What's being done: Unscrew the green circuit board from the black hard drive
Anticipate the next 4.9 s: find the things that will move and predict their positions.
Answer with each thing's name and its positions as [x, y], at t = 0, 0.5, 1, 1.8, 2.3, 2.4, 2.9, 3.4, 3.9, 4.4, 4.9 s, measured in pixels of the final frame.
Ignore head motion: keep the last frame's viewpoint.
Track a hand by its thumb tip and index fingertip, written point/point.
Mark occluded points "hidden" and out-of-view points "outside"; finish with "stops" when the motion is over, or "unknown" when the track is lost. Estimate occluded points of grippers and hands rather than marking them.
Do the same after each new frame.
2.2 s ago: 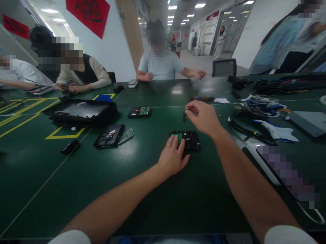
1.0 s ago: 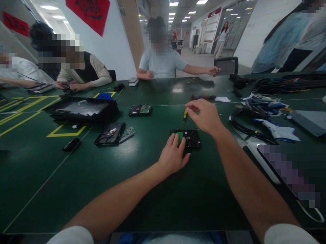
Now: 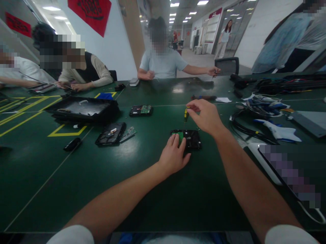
right hand: [189, 110]/[187, 107] [189, 110]/[187, 107] [189, 110]/[187, 108] [189, 110]/[187, 108] [189, 110]/[187, 108] [190, 110]/[188, 108] [189, 109]/[188, 108] [188, 110]/[188, 108] [186, 110]/[190, 109] [183, 112]/[192, 112] [186, 111]/[184, 111]

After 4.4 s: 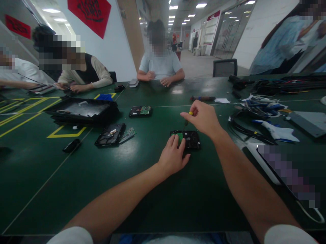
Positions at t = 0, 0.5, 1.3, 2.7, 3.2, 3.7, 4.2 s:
right hand: [183, 113]/[191, 113] [186, 112]/[183, 112] [187, 111]/[186, 108] stops

